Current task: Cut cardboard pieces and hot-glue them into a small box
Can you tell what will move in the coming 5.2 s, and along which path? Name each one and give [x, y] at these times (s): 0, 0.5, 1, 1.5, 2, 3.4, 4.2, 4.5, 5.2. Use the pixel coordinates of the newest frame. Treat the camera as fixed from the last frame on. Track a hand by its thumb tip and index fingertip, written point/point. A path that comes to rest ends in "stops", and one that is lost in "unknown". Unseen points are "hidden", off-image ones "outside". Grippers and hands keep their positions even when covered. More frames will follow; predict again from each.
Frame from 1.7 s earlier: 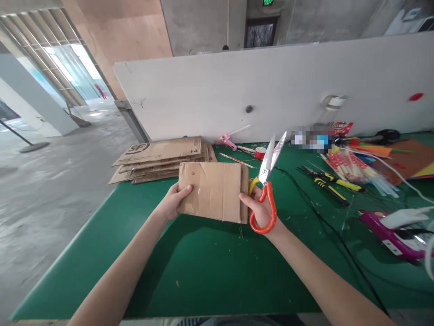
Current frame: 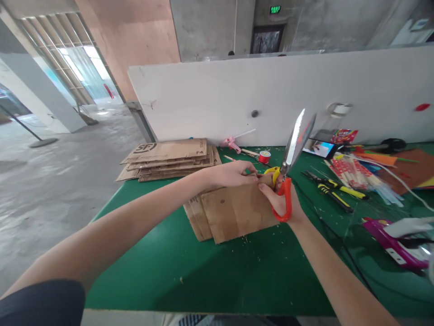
scissors with orange and yellow handles: [284, 174] [279, 173] [272, 172] [274, 173] [271, 179] [279, 179] stops
cardboard piece with a dark spot: [240, 208] [240, 213] [243, 211] [237, 182] [238, 192] [244, 190] [244, 189] [244, 190] [239, 191]
cardboard piece with printed marks: [198, 217] [201, 222] [212, 228] [230, 212] [238, 226] [243, 222] [243, 223] [244, 224] [237, 227]
left hand: [258, 182]/[258, 178] [233, 195]/[232, 191] [240, 201]/[240, 198] [226, 179]/[222, 172] [223, 185]/[226, 187] [221, 196]/[217, 199] [218, 195]/[217, 194] [218, 196]/[216, 199] [220, 172]/[224, 178]
right hand: [258, 183]/[262, 179] [256, 185]/[265, 188] [253, 182]/[262, 182] [255, 182]/[262, 185] [254, 187]/[261, 191] [261, 186]/[269, 191] [261, 185]/[269, 190] [261, 185]/[269, 191] [257, 187]/[264, 192]

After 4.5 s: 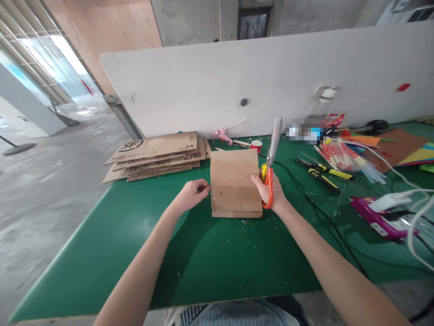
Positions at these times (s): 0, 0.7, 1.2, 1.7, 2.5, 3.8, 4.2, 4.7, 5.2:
scissors with orange and yellow handles: [269, 167] [268, 167] [263, 169] [262, 172] [273, 182] [273, 187] [272, 190] [272, 189] [268, 191]
cardboard piece with a dark spot: [235, 181] [230, 183] [229, 183] [222, 184] [201, 158] [204, 157] [207, 156] [208, 155] [203, 155]
cardboard piece with printed marks: [237, 215] [230, 218] [229, 217] [222, 215] [204, 190] [201, 188] stops
left hand: [209, 190]/[208, 192] [210, 165]/[215, 170] [223, 171]/[220, 168] [212, 178]/[207, 167] [192, 148]/[190, 148] [193, 142]/[194, 144] [196, 140]/[198, 141] [197, 140]/[198, 141] [191, 142]/[194, 143]
right hand: [252, 175]/[260, 179] [248, 177]/[255, 181] [245, 179]/[255, 182] [243, 183]/[247, 183] [271, 197]/[277, 193] [281, 201]/[286, 204] [278, 202]/[284, 203] [280, 205]/[286, 202] [273, 208]/[292, 201]

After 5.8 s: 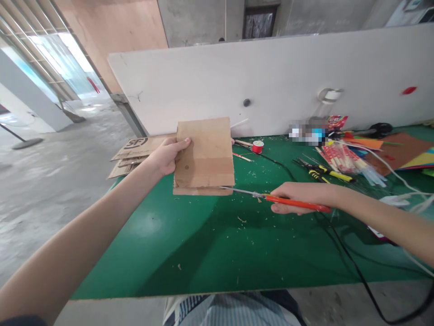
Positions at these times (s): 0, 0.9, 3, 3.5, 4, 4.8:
scissors with orange and yellow handles: [266, 197] [266, 197] [267, 181] [267, 181] [267, 181] [264, 177]
cardboard piece with a dark spot: [205, 153] [209, 153] [214, 177] [214, 177] [220, 180] [198, 170]
cardboard piece with printed marks: [202, 190] [203, 192] [215, 183] stops
narrow cardboard strip: hidden hidden [198, 244] [239, 274] hidden hidden
right hand: [270, 212]/[286, 209] [268, 210]/[290, 207] [233, 211]/[234, 201] [258, 282]/[251, 286] unknown

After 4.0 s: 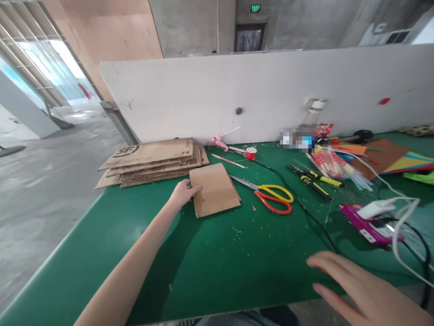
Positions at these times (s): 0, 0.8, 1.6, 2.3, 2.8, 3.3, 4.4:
scissors with orange and yellow handles: [260, 190] [258, 184] [237, 179] [235, 181] stops
cardboard piece with a dark spot: [214, 188] [192, 179] [176, 139] [181, 147] [188, 150] [193, 151] [193, 151]
left hand: [202, 186]/[196, 184] [178, 181]/[177, 179] [177, 151]/[174, 150] [180, 158]/[176, 155] [187, 161]/[182, 159] [190, 163]/[186, 159] [191, 163]/[187, 159]

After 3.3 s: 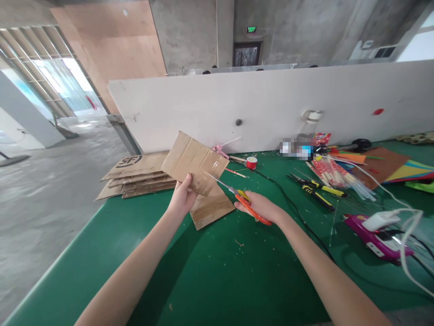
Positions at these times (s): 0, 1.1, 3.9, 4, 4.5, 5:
scissors with orange and yellow handles: [237, 194] [236, 196] [250, 202] stops
cardboard piece with a dark spot: [195, 164] [195, 164] [211, 201] stops
left hand: [192, 174]/[188, 171] [193, 175]/[189, 171] [199, 200]/[205, 185] [199, 200]/[205, 183] stops

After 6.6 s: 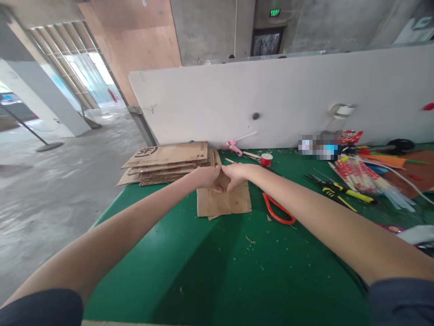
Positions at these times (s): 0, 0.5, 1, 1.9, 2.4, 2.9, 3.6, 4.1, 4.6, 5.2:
cardboard piece with a dark spot: [224, 195] [223, 195] [224, 196] [228, 199] [228, 198] [227, 199] [221, 168] [218, 192] [228, 199] [227, 199]
left hand: [220, 193]/[220, 173] [216, 196]/[218, 174] [216, 195]/[221, 173] [207, 199]/[216, 180] [208, 199]/[215, 184] [209, 200]/[216, 184] [212, 163]/[216, 167] [209, 185]/[214, 191] [216, 187]/[219, 192] [219, 191]/[221, 195]
right hand: [231, 193]/[222, 175] [229, 192]/[221, 174] [230, 192]/[223, 175] [246, 196]/[226, 179] [245, 197]/[227, 178] [245, 197]/[227, 179] [236, 174]/[232, 172] [233, 193]/[228, 193] [236, 187]/[229, 186] [237, 190]/[231, 190]

